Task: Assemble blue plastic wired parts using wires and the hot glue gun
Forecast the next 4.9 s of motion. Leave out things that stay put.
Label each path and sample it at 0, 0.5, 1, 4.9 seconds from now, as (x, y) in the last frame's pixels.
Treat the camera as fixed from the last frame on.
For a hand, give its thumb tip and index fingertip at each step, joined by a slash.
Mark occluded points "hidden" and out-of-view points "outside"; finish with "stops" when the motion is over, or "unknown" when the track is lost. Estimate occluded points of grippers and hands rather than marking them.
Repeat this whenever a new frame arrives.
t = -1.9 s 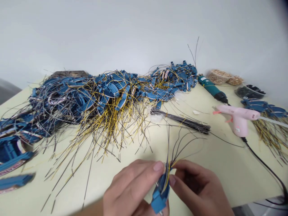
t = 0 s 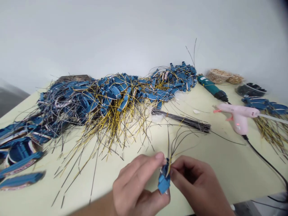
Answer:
blue plastic part with wires: (164, 178) (166, 181) (167, 178) (212, 163)
left hand: (158, 176)/(163, 157) (160, 177)/(164, 159) (160, 177)/(162, 158) (213, 154)/(209, 162)

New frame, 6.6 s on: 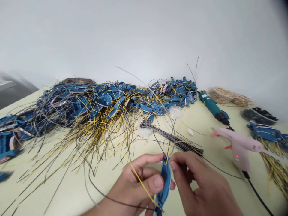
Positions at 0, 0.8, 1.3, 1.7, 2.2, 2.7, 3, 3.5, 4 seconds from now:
blue plastic part with wires: (164, 185) (162, 190) (161, 191) (161, 193) (160, 193) (156, 188) (156, 187) (156, 186) (154, 185)
left hand: (164, 177)/(164, 158) (164, 184)/(164, 161) (161, 185)/(163, 162) (162, 187)/(164, 164) (161, 188)/(164, 165) (160, 184)/(161, 158) (161, 184)/(161, 156) (158, 180)/(162, 158) (154, 170)/(160, 153)
right hand: (177, 164)/(172, 168) (175, 168)/(170, 173) (173, 169)/(169, 173) (172, 170)/(169, 175) (173, 167)/(167, 170) (166, 163)/(161, 166) (168, 164)/(163, 165) (168, 163)/(162, 165) (170, 163)/(165, 169)

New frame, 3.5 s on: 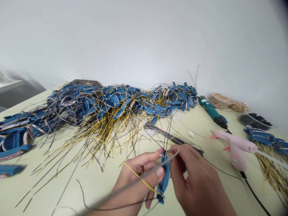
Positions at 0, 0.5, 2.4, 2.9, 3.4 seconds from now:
blue plastic part with wires: (164, 176) (162, 175) (245, 178) hidden hidden
left hand: (166, 170)/(167, 154) (163, 161)/(165, 150) unknown
right hand: (174, 157)/(169, 158) (175, 157)/(171, 162) (244, 198)/(266, 124) unknown

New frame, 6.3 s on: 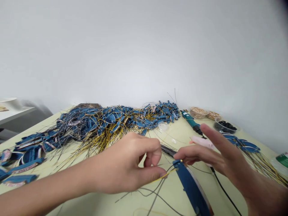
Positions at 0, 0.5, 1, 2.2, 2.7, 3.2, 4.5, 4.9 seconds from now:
blue plastic part with wires: (192, 188) (189, 189) (185, 188) (180, 188) (179, 190) (178, 194) (172, 205) (169, 206)
left hand: (163, 172)/(153, 171) (159, 172)/(161, 173) (163, 175)/(161, 182) (152, 176)/(157, 178) (150, 173)/(161, 176) (150, 181)/(181, 162) (148, 189)/(163, 184) (147, 194)/(159, 190)

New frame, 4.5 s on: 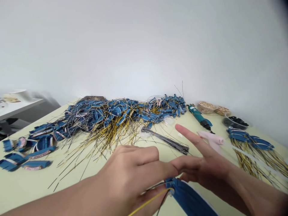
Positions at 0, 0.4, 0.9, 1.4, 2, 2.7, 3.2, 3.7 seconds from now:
blue plastic part with wires: (190, 199) (186, 199) (174, 198) (179, 199) (170, 204) (171, 209) (172, 204) (158, 183)
left hand: (162, 181)/(178, 176) (161, 186)/(175, 182) (155, 190)/(171, 185) (136, 201)/(158, 179) (155, 186)/(161, 194) (153, 190)/(158, 200) (165, 179)/(166, 185) (155, 173)/(154, 182)

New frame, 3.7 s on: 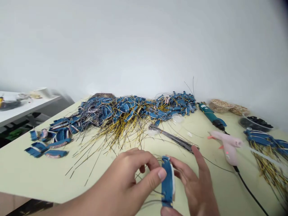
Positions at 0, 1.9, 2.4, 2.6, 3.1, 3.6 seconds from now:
blue plastic part with wires: (168, 181) (157, 162) (156, 158) stops
pink hot glue gun: (228, 143) hidden hidden hidden (198, 163) (198, 162)
left hand: (165, 170)/(164, 179) (157, 166)/(158, 165) (156, 161)/(156, 162) stops

